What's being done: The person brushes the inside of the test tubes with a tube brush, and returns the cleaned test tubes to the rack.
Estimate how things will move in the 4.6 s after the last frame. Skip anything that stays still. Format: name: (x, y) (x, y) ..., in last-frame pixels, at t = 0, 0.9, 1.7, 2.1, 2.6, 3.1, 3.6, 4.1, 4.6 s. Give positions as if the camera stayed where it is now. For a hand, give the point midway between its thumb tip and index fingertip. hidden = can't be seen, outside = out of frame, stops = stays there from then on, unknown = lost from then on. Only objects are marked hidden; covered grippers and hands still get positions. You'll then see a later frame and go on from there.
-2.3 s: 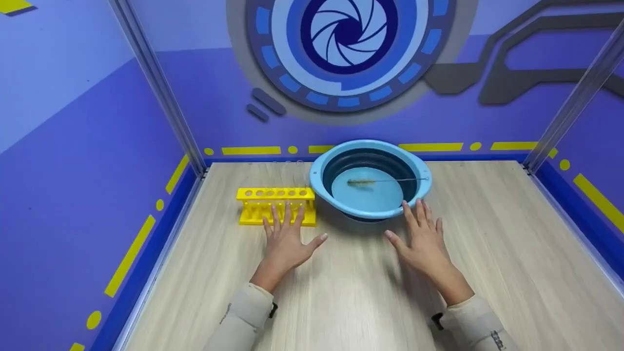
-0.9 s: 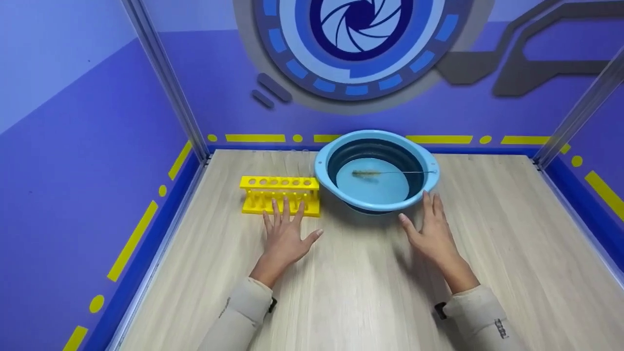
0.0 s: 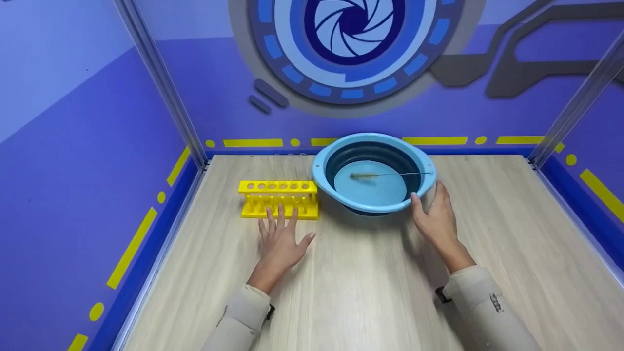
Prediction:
light blue collapsible basin: (373, 174) (373, 174) (373, 173) (372, 173) (372, 175) (372, 177) (372, 184) (372, 195) (371, 206)
wire-handled tube brush: (388, 175) (388, 175) (387, 174) (387, 175) (388, 177) (388, 180) (389, 186) (390, 196) (390, 205)
right hand: (428, 190) (428, 167) (431, 161) (430, 162) unknown

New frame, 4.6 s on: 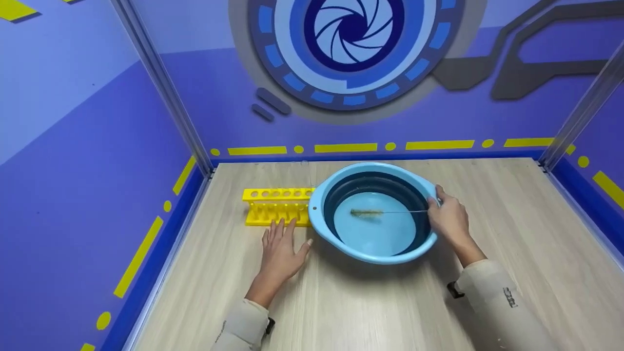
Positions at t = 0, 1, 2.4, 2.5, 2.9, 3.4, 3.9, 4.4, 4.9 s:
right hand: (437, 194) (440, 200) (440, 202) (440, 201) (445, 201) (455, 202) (444, 205) (424, 215) (417, 223)

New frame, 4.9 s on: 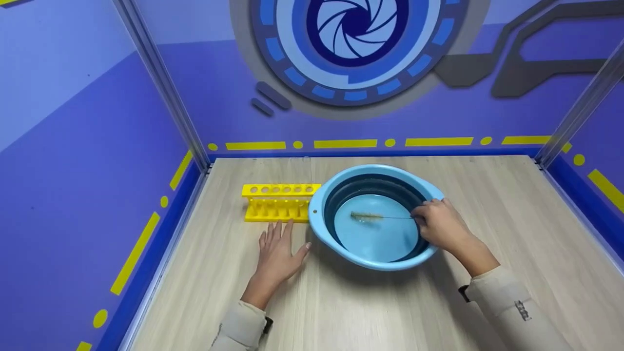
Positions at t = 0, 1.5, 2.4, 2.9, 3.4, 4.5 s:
left hand: (304, 235) (305, 237) (308, 240) (283, 235) (263, 220) (267, 227)
right hand: (418, 220) (410, 231) (408, 232) (410, 222) (426, 221) (435, 221)

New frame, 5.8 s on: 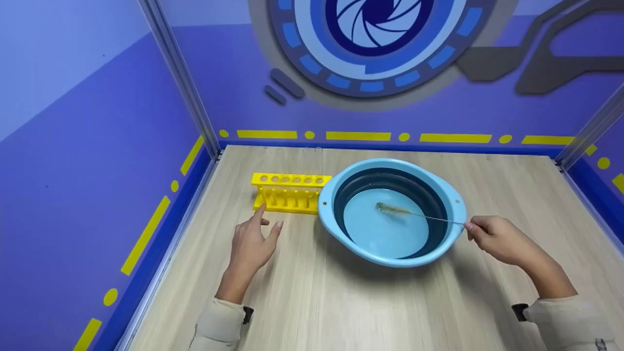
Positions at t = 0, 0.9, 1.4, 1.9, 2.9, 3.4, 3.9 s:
wire-handled tube brush: (421, 215) (431, 211) (437, 186) (432, 186) (430, 199) (429, 201) (425, 204)
left hand: (276, 217) (280, 212) (281, 209) (281, 204) (285, 172) stops
right hand: (469, 236) (481, 226) (487, 219) (478, 223) (482, 230) stops

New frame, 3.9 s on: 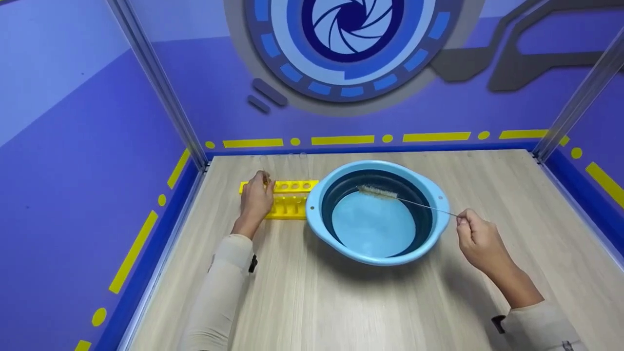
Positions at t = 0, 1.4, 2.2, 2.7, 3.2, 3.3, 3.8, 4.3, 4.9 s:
clear glass test tube: (265, 177) (264, 165) (311, 190) (313, 191) (312, 193) (312, 194) stops
left hand: (276, 182) (273, 165) (319, 191) (323, 193) (323, 195) (323, 197) (326, 200) (326, 201) (334, 204)
right hand: (461, 225) (468, 228) (474, 224) (471, 226) (469, 227) (470, 229) (470, 227) (467, 226) (459, 225)

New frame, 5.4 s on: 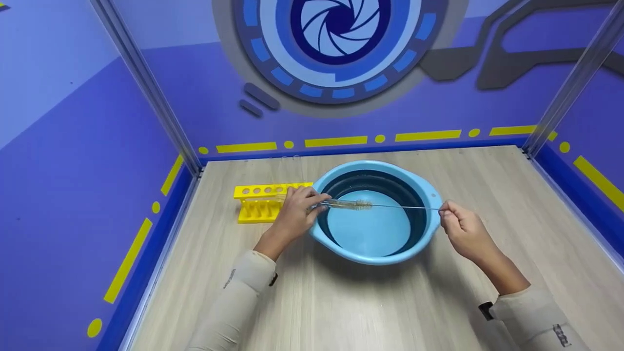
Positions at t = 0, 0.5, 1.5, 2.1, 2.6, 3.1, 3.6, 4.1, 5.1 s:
wire-handled tube brush: (384, 206) (378, 207) (365, 207) (357, 207) (354, 208) stops
clear glass test tube: (318, 202) (323, 202) (334, 203) (344, 207) (343, 207) (345, 208) (346, 210) (343, 207) (340, 210)
left hand: (333, 205) (337, 205) (352, 209) (360, 212) (360, 212) (362, 215) (363, 216) (360, 212) (358, 215)
right hand: (443, 219) (436, 219) (420, 221) (410, 224) stops

